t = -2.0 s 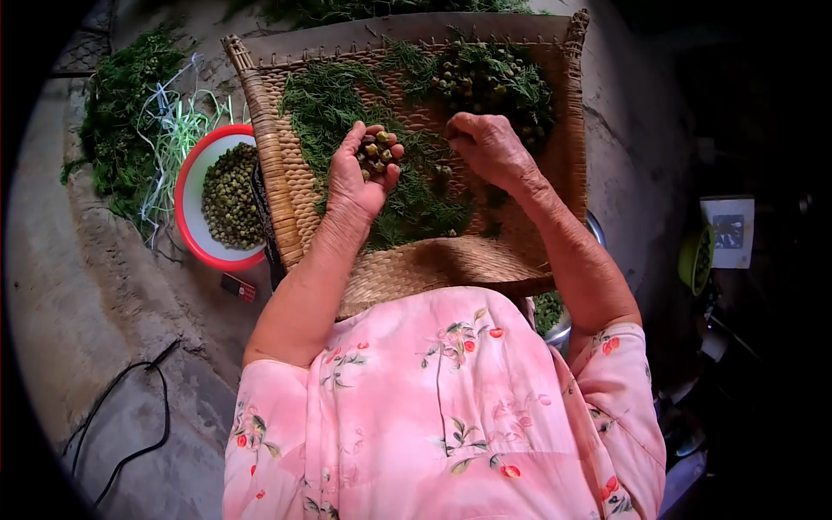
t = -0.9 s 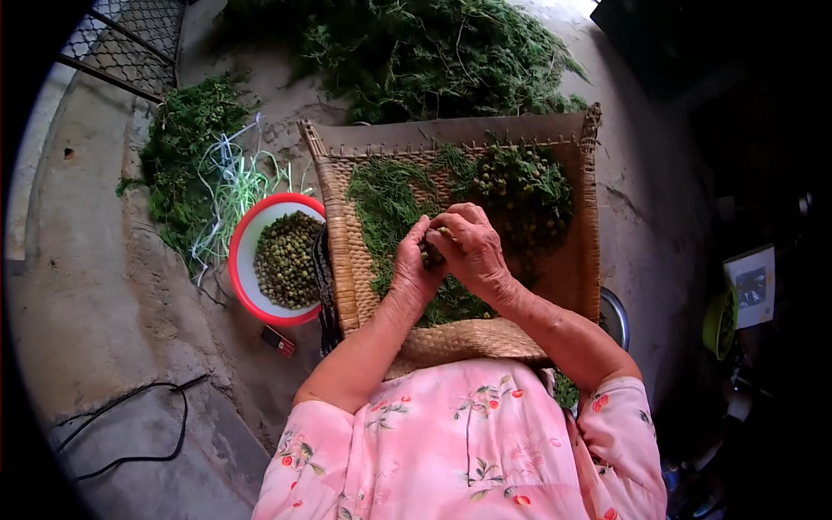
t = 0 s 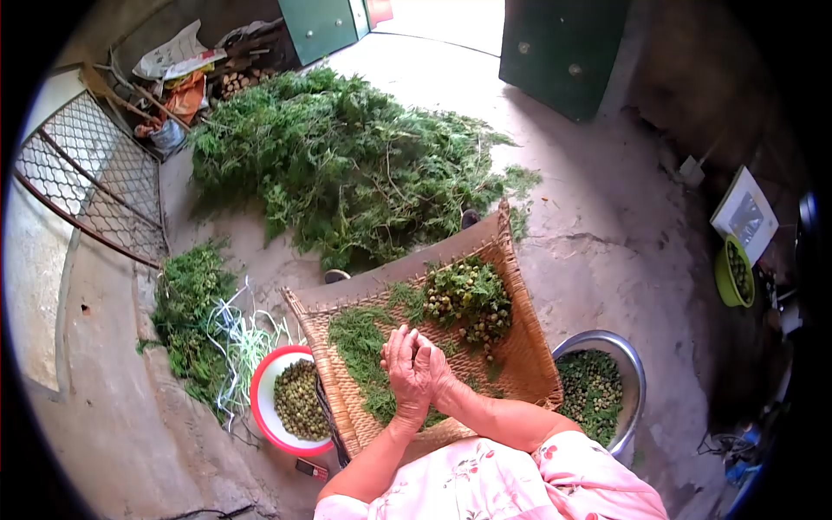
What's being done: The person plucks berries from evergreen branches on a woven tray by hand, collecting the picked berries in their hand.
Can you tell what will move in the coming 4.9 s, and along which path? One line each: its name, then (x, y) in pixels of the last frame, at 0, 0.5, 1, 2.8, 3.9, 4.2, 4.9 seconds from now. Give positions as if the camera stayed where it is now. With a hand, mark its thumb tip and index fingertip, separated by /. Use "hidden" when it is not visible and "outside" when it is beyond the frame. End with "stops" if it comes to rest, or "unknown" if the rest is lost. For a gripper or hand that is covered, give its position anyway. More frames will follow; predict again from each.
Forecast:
woven wicker tray: (426, 341) (426, 341) (426, 341) (433, 338) (436, 361) stops
handful of green berries: (398, 364) (396, 373) (393, 383) hidden hidden hidden hidden
left hand: (429, 346)/(415, 334) (438, 358)/(420, 340) (461, 386)/(448, 364) (337, 365)/(319, 331) (347, 368)/(345, 342) (377, 344)/(383, 327) (394, 377)/(397, 379)
right hand: (415, 335)/(397, 339) (414, 344)/(396, 352) (424, 352)/(408, 366) (599, 379)/(616, 370) (432, 388)/(426, 368) (466, 346)/(465, 341) (457, 350)/(454, 347)

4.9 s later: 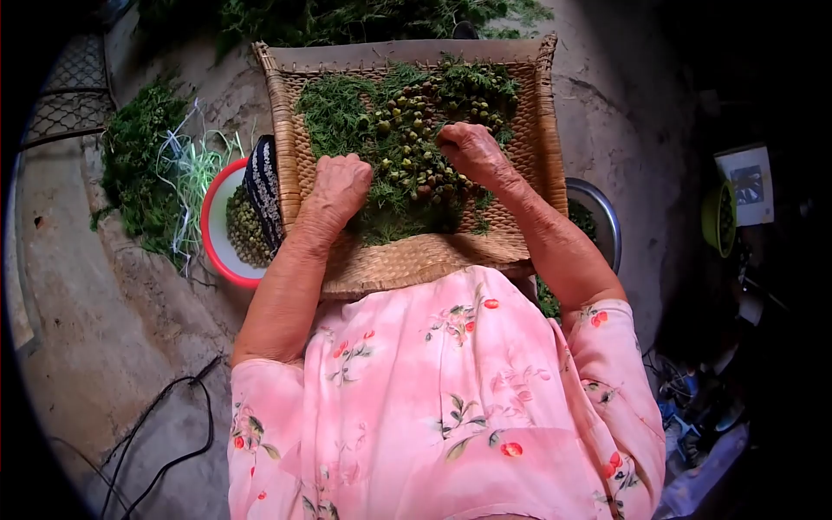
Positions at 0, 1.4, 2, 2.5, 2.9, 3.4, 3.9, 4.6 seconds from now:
left hand: (360, 177)/(363, 179) (388, 157)/(391, 144) (391, 150)/(391, 151) (394, 178)/(395, 168) (393, 177)/(393, 171) (403, 171)/(402, 165) (409, 187)/(408, 177) (413, 193)/(407, 190)
right hand: (444, 148)/(439, 144) (443, 122)/(439, 116) (435, 137)/(428, 128) (423, 154)/(412, 142) (444, 115)/(440, 109) (432, 140)/(426, 135) (441, 120)/(436, 117) (421, 161)/(424, 152)

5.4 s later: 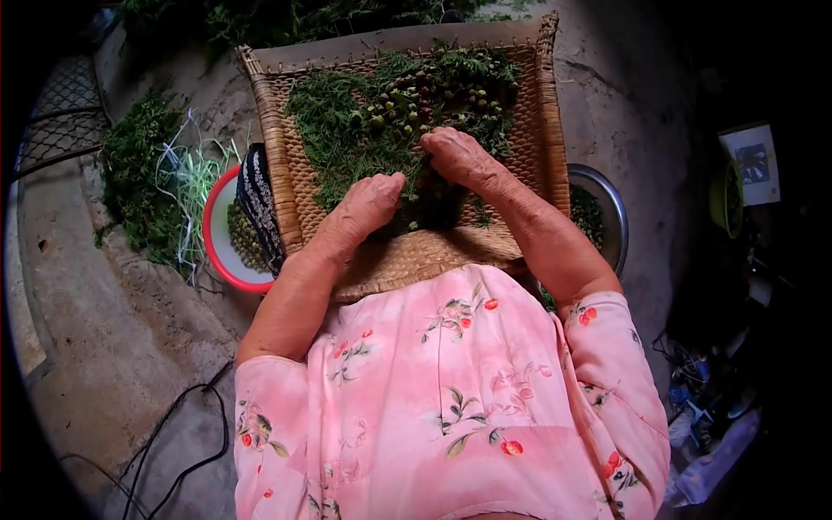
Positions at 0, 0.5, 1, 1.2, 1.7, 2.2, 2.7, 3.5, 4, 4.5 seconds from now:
handful of green berries: hidden (375, 159) (366, 159) (363, 163) (373, 167) (377, 170) (370, 168) (357, 159) (365, 163) (372, 165)
left hand: (397, 200)/(392, 190) (369, 132)/(384, 144) (358, 127)/(377, 143) (357, 132)/(369, 145) (368, 136)/(381, 151) (373, 136)/(385, 155) (359, 131)/(380, 150) (336, 126)/(364, 136) (351, 126)/(375, 143) (359, 129)/(378, 145)
right hand: (435, 153)/(432, 148) (416, 103)/(402, 113) (410, 129)/(402, 121) (430, 174)/(416, 165) (431, 163)/(423, 150) (424, 168)/(412, 154) (422, 161)/(419, 154) (409, 171)/(401, 165) (411, 168)/(407, 156) (394, 148)/(393, 144)

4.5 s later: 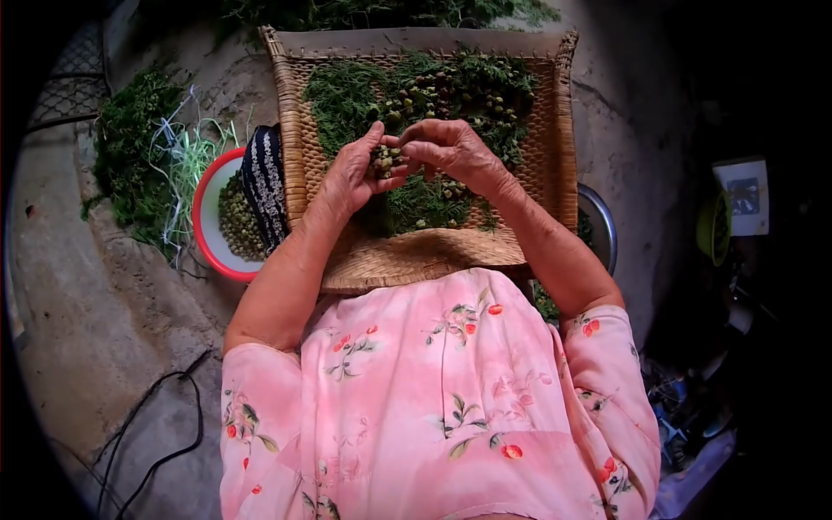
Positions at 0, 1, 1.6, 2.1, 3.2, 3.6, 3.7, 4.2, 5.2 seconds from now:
left hand: (377, 122)/(393, 141) (368, 119)/(383, 134) (360, 118)/(383, 133) (359, 119)/(381, 132) (359, 118)/(379, 132) (355, 117)/(379, 128) (354, 117)/(380, 128) (353, 119)/(380, 131) (371, 118)/(368, 119)
right hand: (413, 144)/(411, 141) (438, 120)/(442, 102) (411, 113)/(407, 104) (428, 108)/(432, 95) (422, 127)/(417, 113) (391, 126)/(391, 115) (396, 121)/(393, 110) (413, 116)/(414, 107) (367, 116)/(347, 118)

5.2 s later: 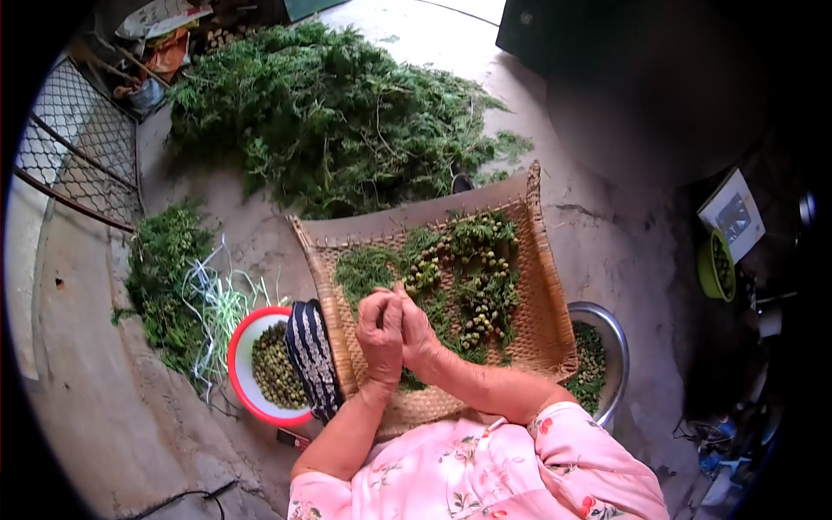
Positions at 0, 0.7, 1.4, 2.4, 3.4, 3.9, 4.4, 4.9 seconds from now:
left hand: (395, 301)/(392, 302) (438, 325)/(424, 303) (406, 307)/(400, 298) (434, 328)/(428, 321) (432, 340)/(424, 334) (361, 293)/(368, 290) (372, 296)/(378, 296) (374, 292)/(392, 299)
right hand: (391, 299)/(376, 300) (408, 308)/(387, 300) (562, 273)/(555, 274) (601, 352)/(614, 354) (418, 291)/(414, 258) (434, 319)/(435, 317) (431, 280)/(433, 269) (412, 279)/(408, 271)

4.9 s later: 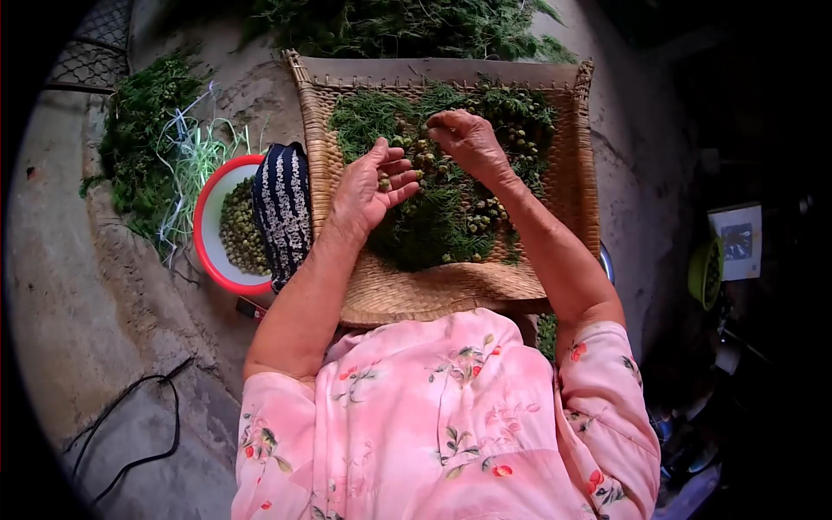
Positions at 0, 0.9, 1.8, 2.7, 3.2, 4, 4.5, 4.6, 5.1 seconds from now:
left hand: (381, 139)/(400, 153) (357, 142)/(378, 151) (355, 142)/(379, 152) (349, 139)/(376, 149) (356, 142)/(382, 153) (364, 138)/(385, 150) stops
right hand: (432, 134)/(428, 125) (413, 124)/(412, 120) (407, 123)/(408, 118) (398, 131)/(393, 120) (420, 136)/(420, 127) (402, 152)/(395, 134) (424, 158)/(418, 146) (411, 159)/(407, 146) (420, 173)/(420, 168)

